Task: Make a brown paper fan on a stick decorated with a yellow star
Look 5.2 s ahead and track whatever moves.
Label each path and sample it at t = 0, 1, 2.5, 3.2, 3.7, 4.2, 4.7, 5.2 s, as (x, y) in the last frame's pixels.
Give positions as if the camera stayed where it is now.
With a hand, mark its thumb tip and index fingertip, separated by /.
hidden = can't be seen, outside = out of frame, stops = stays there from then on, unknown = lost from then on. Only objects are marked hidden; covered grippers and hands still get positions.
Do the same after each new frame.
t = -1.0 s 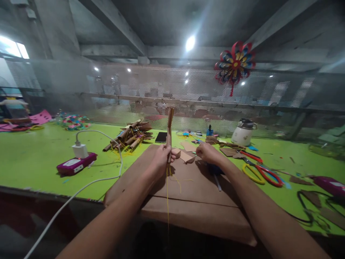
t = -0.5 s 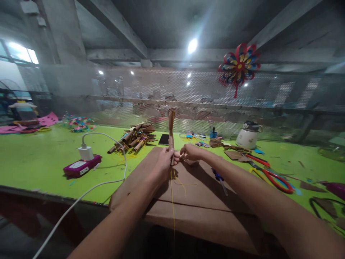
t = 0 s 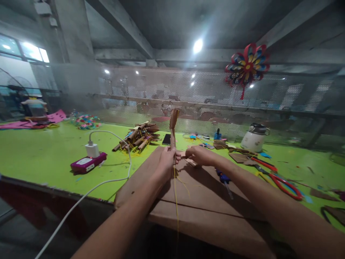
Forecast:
brown pleated paper fan on a stick: (173, 134) (190, 132) (198, 134) (199, 135) (199, 136) (201, 137) stops
small pleated brown paper leaf: (182, 155) (198, 147) (212, 142) (212, 142) (211, 143) (210, 143) (208, 145) (207, 146)
left hand: (177, 148)/(176, 150) (191, 152)/(189, 151) (193, 155)/(191, 155) (195, 155)/(192, 157) (195, 156)/(193, 157) (196, 155)/(194, 158) stops
right hand: (190, 158)/(187, 159) (198, 156)/(194, 146) (201, 147)/(201, 150) (199, 149)/(199, 151) (200, 149)/(200, 152) (200, 149)/(199, 152) (200, 150)/(198, 153) (200, 151)/(198, 154)

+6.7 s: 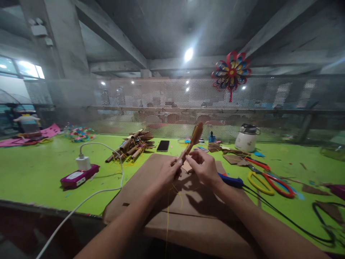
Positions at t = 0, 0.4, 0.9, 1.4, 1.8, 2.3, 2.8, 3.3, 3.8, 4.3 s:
brown pleated paper fan on a stick: (191, 145) (187, 139) (190, 140) (192, 141) (192, 142) (191, 141) (190, 144) (189, 145) (188, 145) (181, 142)
small pleated brown paper leaf: (184, 154) (176, 146) (176, 146) (178, 147) (179, 148) (179, 150) (179, 152) (178, 152) (178, 154) (173, 151)
right hand: (188, 156)/(189, 157) (191, 154)/(192, 162) (187, 156)/(187, 165) (187, 157)/(183, 161) (187, 157)/(183, 159) (188, 157)/(185, 159) (186, 159)/(186, 162) (185, 159)/(187, 164) (185, 160)/(185, 162) (191, 153)/(190, 159)

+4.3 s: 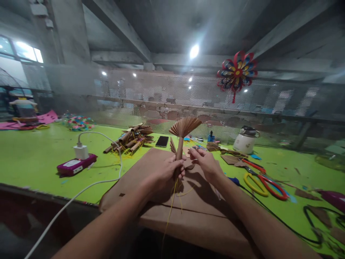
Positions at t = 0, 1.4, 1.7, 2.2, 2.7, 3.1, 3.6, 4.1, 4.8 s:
blue hot glue gun: (230, 181) (212, 148) (206, 152) (203, 155) stops
left hand: (186, 162)/(187, 162) (179, 162)/(182, 160) (180, 161)/(184, 157) (181, 161)/(183, 161) stops
right hand: (191, 149)/(189, 155) (219, 148)/(209, 154) (211, 151)/(200, 158) (207, 155)/(197, 163) (206, 155)/(199, 166) stops

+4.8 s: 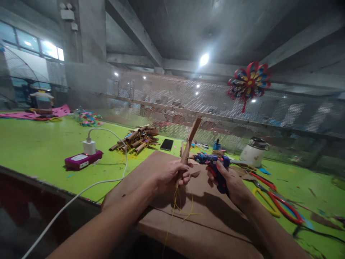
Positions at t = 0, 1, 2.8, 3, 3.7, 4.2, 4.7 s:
small pleated brown paper leaf: (196, 174) (196, 174) (195, 174) (196, 172) (194, 165) (197, 162) (204, 158)
blue hot glue gun: (213, 163) (213, 163) (243, 187) stops
left hand: (190, 169)/(192, 167) (189, 169)/(191, 167) (186, 166)/(187, 163) (186, 167)/(186, 165) (191, 167)/(189, 171) (191, 165)/(191, 168) (194, 170)/(196, 172)
right hand: (216, 162)/(209, 173) (217, 164)/(209, 174) (196, 174)/(194, 175) (196, 173)/(191, 174) (194, 168)/(193, 163) (191, 168)/(190, 164) (199, 164)/(199, 168)

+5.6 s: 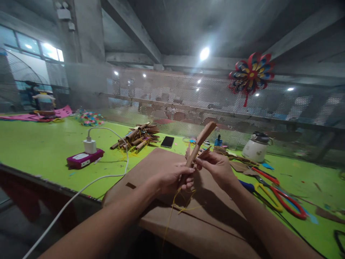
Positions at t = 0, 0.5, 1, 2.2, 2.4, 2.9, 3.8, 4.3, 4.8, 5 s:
small pleated brown paper leaf: (188, 153) (188, 152) (186, 152) (188, 150) (187, 150) (184, 149) stops
small pleated brown paper leaf: (204, 154) (204, 154) (203, 155) (200, 155) (200, 155) (200, 158) stops
left hand: (196, 172)/(196, 173) (196, 171)/(195, 173) (196, 170)/(195, 171) (192, 164)/(192, 170) (192, 164)/(191, 171) (191, 165)/(191, 170) (187, 166)/(186, 166) (187, 165)/(187, 165) (187, 164)/(185, 167) (186, 164)/(184, 168)
right hand: (197, 160)/(198, 163) (196, 160)/(197, 163) (195, 160)/(197, 163) (192, 160)/(193, 163) (192, 160)/(193, 163) (192, 162)/(193, 164) (194, 161)/(194, 161) (194, 161)/(193, 162) (201, 155)/(196, 159) (212, 148)/(203, 157)

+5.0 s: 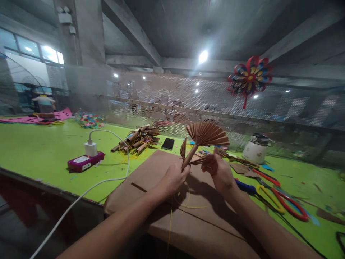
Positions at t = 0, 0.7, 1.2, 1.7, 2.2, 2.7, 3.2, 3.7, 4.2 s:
brown pleated paper fan on a stick: (196, 145) (196, 145) (197, 145) (198, 145) (196, 143) (188, 138) (182, 135) (184, 140) (187, 141)
small pleated brown paper leaf: (201, 160) (200, 160) (201, 161) (200, 161) (202, 154) (194, 148) (184, 144) (183, 150) (185, 151)
blue hot glue gun: (242, 186) (242, 186) (242, 186) (242, 186) (242, 186) (242, 186) (228, 176) (205, 159) (208, 161)
left hand: (188, 166)/(186, 171) (187, 166)/(186, 170) (187, 166)/(188, 170) (188, 171)/(188, 169) (192, 167)/(192, 166) (193, 160)/(191, 162) (188, 158)/(185, 160) (186, 160)/(185, 161) (188, 162)/(187, 163)
right hand: (214, 150)/(204, 160) (213, 153)/(202, 161) (211, 153)/(201, 161) (201, 158)/(199, 161) (210, 151)/(204, 157) (230, 163)/(236, 165) unknown

